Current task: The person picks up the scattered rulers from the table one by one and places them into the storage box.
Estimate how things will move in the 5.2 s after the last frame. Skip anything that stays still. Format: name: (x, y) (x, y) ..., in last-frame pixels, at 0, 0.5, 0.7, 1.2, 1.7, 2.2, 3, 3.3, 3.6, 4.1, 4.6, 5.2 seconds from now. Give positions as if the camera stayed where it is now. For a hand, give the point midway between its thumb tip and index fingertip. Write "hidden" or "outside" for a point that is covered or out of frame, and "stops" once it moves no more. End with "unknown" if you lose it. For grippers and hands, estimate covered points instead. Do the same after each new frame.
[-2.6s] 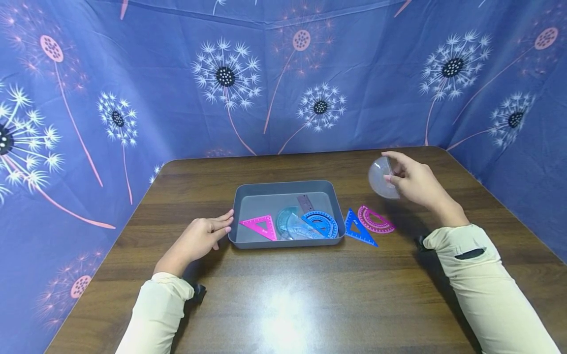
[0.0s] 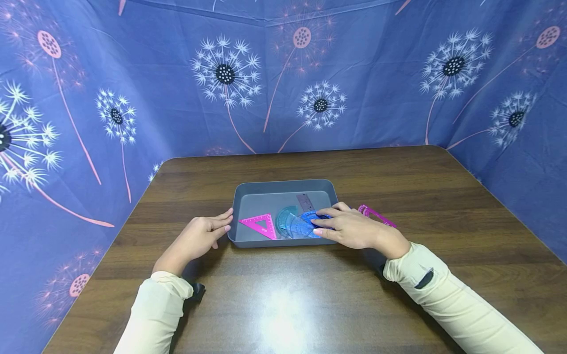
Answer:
pink protractor: (374, 215) (374, 215) (374, 215) (374, 215) (374, 215) (374, 215) (374, 218) (376, 220) (377, 220) (380, 220) (384, 222) (390, 225)
right hand: (319, 228) (320, 224) (326, 215) (355, 193) (364, 215) (365, 222) (374, 221) (376, 223) (377, 224) (380, 224) (378, 224) (382, 218)

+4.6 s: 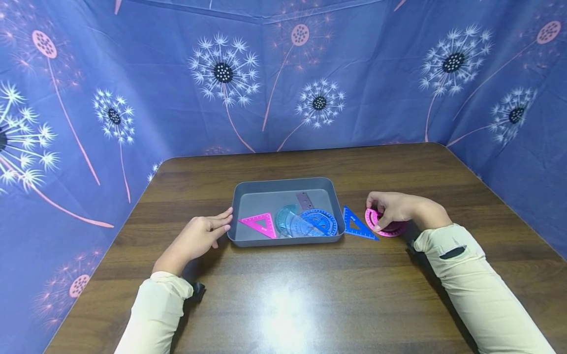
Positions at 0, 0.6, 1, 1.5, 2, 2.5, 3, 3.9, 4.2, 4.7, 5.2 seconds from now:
pink protractor: (383, 223) (388, 225) (392, 222) (384, 204) (363, 193) (338, 198) (328, 210) (314, 221) stops
right hand: (378, 222) (382, 217) (390, 209) (392, 188) (381, 176) (357, 182) (344, 195) (328, 216) (325, 222) stops

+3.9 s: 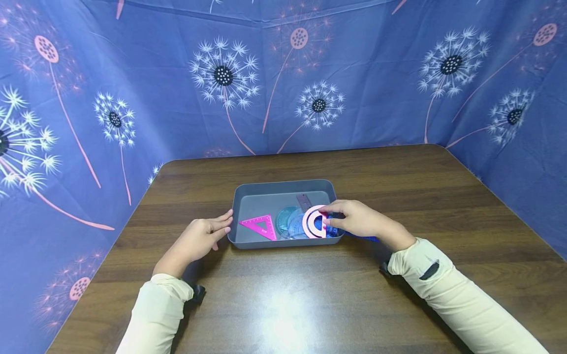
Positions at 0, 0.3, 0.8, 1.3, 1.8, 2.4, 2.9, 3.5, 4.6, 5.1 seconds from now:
blue triangle ruler: (372, 239) (372, 239) (372, 239) (372, 239) (372, 239) (372, 239) (372, 239) (352, 229) (357, 234) (357, 235)
right hand: (328, 217) (325, 223) (325, 226) (325, 226) (330, 219) (348, 198) (352, 205) (353, 219) (354, 227) (353, 227)

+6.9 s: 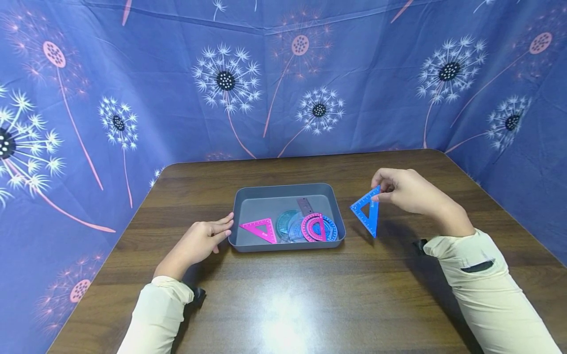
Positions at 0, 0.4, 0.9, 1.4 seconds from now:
blue triangle ruler: (368, 210) (364, 182) (337, 194) (317, 219)
right hand: (381, 196) (388, 171) (362, 185) (338, 209)

